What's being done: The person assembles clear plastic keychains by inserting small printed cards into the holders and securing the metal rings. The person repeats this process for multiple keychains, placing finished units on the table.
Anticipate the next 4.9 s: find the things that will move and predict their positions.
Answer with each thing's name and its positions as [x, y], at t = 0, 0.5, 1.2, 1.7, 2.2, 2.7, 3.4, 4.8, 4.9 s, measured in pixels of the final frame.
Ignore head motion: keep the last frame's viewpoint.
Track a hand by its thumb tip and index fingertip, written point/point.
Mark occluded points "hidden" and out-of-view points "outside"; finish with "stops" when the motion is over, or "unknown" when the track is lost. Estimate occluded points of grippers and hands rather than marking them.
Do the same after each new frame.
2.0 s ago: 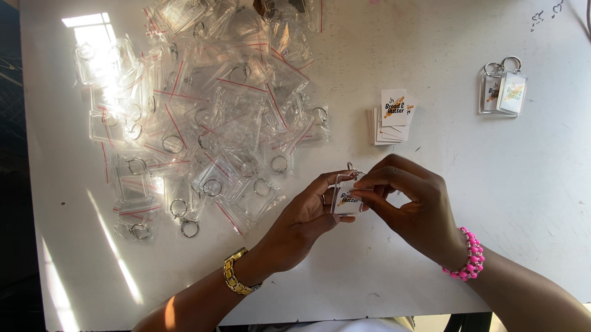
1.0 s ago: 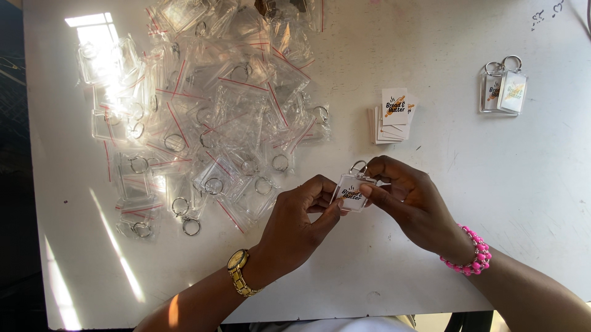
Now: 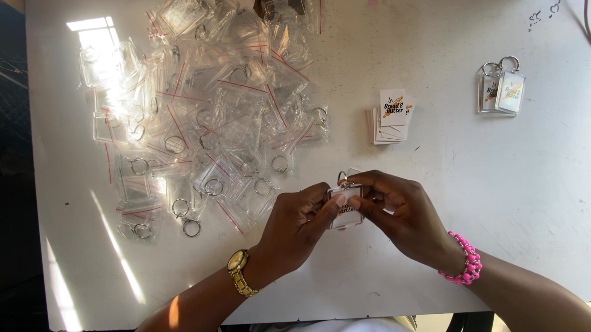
clear keychain holder with ring and printed card: [345, 206] [354, 197] [351, 189] [352, 202] [357, 212] [310, 191] [313, 170] [343, 190] [343, 190]
clear plastic keychain cover: hidden hidden hidden [357, 181] [357, 181] [362, 186] [364, 170] [350, 193] [349, 193]
left hand: [340, 198]/[323, 220] [344, 201]/[343, 210] [348, 204]/[342, 206] [343, 220]/[336, 213] [353, 232]/[345, 222] [315, 175]/[314, 186] [306, 169]/[316, 167] [336, 195]/[346, 196] [337, 194]/[347, 197]
right hand: [350, 201]/[342, 182] [352, 198]/[351, 179] [359, 202]/[365, 162] [365, 208]/[362, 177] [372, 209]/[367, 197] [360, 200]/[377, 179] [382, 169]/[373, 164] [351, 201]/[360, 196] [352, 200]/[358, 195]

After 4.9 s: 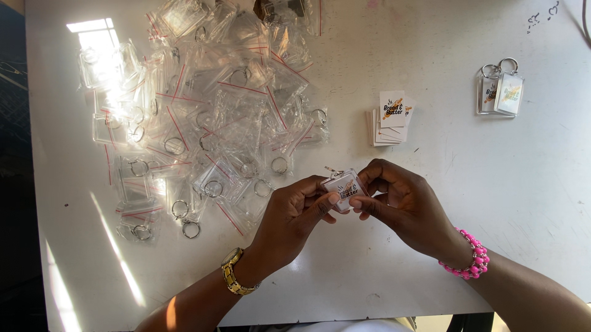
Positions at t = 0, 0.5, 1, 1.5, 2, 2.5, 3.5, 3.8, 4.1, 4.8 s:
clear keychain holder with ring and printed card: [344, 191] [343, 193] [344, 192] [342, 198] [343, 192] [345, 196] [344, 189] [344, 193] [353, 197] [353, 215]
left hand: [338, 195]/[347, 197] [336, 196]/[345, 198] [333, 192]/[337, 201] [323, 186]/[343, 193] [324, 187]/[343, 171] [329, 195]/[342, 174] [344, 203]/[341, 178] [343, 205]/[336, 194] [347, 210]/[336, 198] [345, 218]/[347, 214]
right hand: [352, 201]/[358, 195] [355, 205]/[358, 194] [343, 222]/[353, 168] [342, 222]/[340, 179] [341, 218]/[337, 182] [342, 220]/[342, 180] [343, 211]/[341, 180] [354, 200]/[359, 190] [357, 201]/[369, 200] [355, 216]/[362, 210]

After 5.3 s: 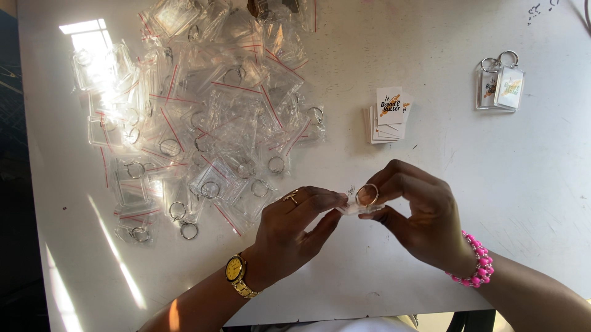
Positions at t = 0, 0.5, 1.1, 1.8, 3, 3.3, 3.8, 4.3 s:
clear keychain holder with ring and printed card: [358, 208] [361, 216] [349, 209] [351, 222] [349, 198] [345, 209] [346, 205] [345, 188]
left hand: [337, 207]/[343, 203] [344, 215]/[351, 205] [334, 201]/[344, 198] [339, 216]/[347, 208] [339, 204]/[336, 195] [344, 209]/[348, 204] [335, 202]/[342, 201] [323, 207]/[338, 179]
right hand: [359, 209]/[365, 204] [350, 217]/[363, 215] [347, 209]/[353, 200] [357, 213]/[358, 221] [355, 198]/[361, 188] [355, 199]/[354, 202] [347, 208]/[348, 202] [352, 196]/[355, 192]

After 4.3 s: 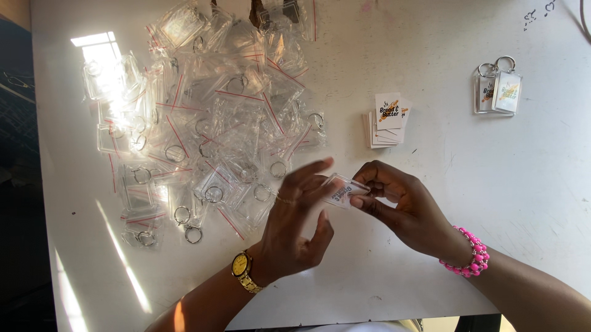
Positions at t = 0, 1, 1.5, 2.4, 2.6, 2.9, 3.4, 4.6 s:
clear keychain holder with ring and printed card: [345, 191] [360, 214] [347, 195] [330, 192] [332, 194] [333, 199] [326, 192] [346, 213]
left hand: [324, 210]/[337, 182] [343, 216]/[345, 213] [342, 209]/[342, 166] [326, 195]/[326, 168] [328, 192]/[329, 173] [333, 194]/[334, 181] [330, 194]/[310, 189] [348, 221]/[336, 215]
right hand: [352, 198]/[356, 195] [356, 210]/[354, 211] [340, 226]/[352, 196] [349, 214]/[345, 186] [352, 212]/[346, 195] [350, 223]/[339, 200] [348, 202]/[361, 195] [356, 215]/[355, 210]

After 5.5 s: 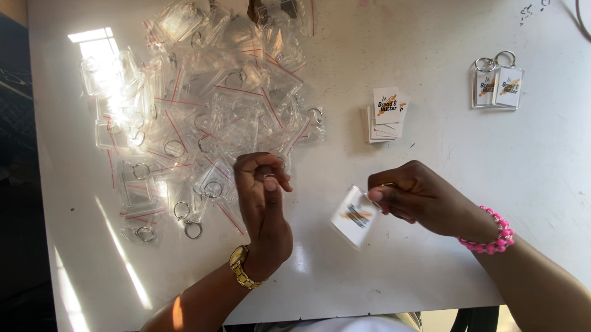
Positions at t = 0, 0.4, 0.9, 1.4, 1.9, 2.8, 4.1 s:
clear keychain holder with ring and printed card: [355, 217] [345, 202] [351, 199] [337, 199] [337, 207] [352, 226] [335, 201]
left hand: [267, 179]/[273, 162] [270, 183]/[285, 163] [275, 188]/[290, 165] [353, 213]/[347, 187] [328, 204]/[346, 219] [346, 215]/[371, 210] [345, 206]/[353, 199]
right hand: [370, 189]/[390, 218] [370, 198]/[388, 223] [362, 179]/[382, 203] [402, 194]/[369, 207] [339, 224]/[346, 192] [353, 233]/[356, 208] [367, 198]/[364, 193]

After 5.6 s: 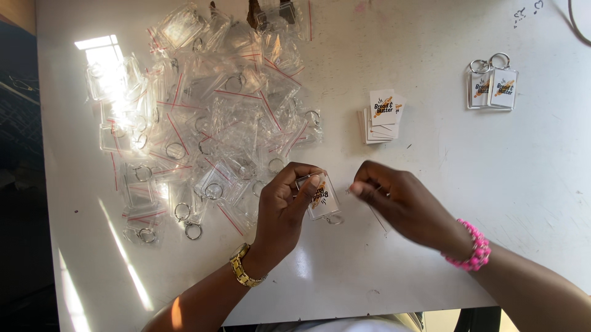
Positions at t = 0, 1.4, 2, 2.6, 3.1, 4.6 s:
clear keychain holder with ring and printed card: [319, 195] [330, 184] [334, 193] [334, 190] [335, 192] [336, 205]
clear plastic keychain cover: [384, 217] [346, 197] [339, 209] [343, 211] [341, 202] [339, 207]
left hand: [314, 178]/[322, 176] [326, 196]/[333, 167] [313, 200]/[335, 158] [316, 199]/[351, 172] [324, 200]/[348, 177] [326, 207]/[353, 173]
right hand: [355, 185]/[355, 195] [347, 189]/[350, 194] [352, 201]/[355, 206] [356, 200]/[358, 205] [353, 200]/[359, 180] [365, 225]/[343, 205]

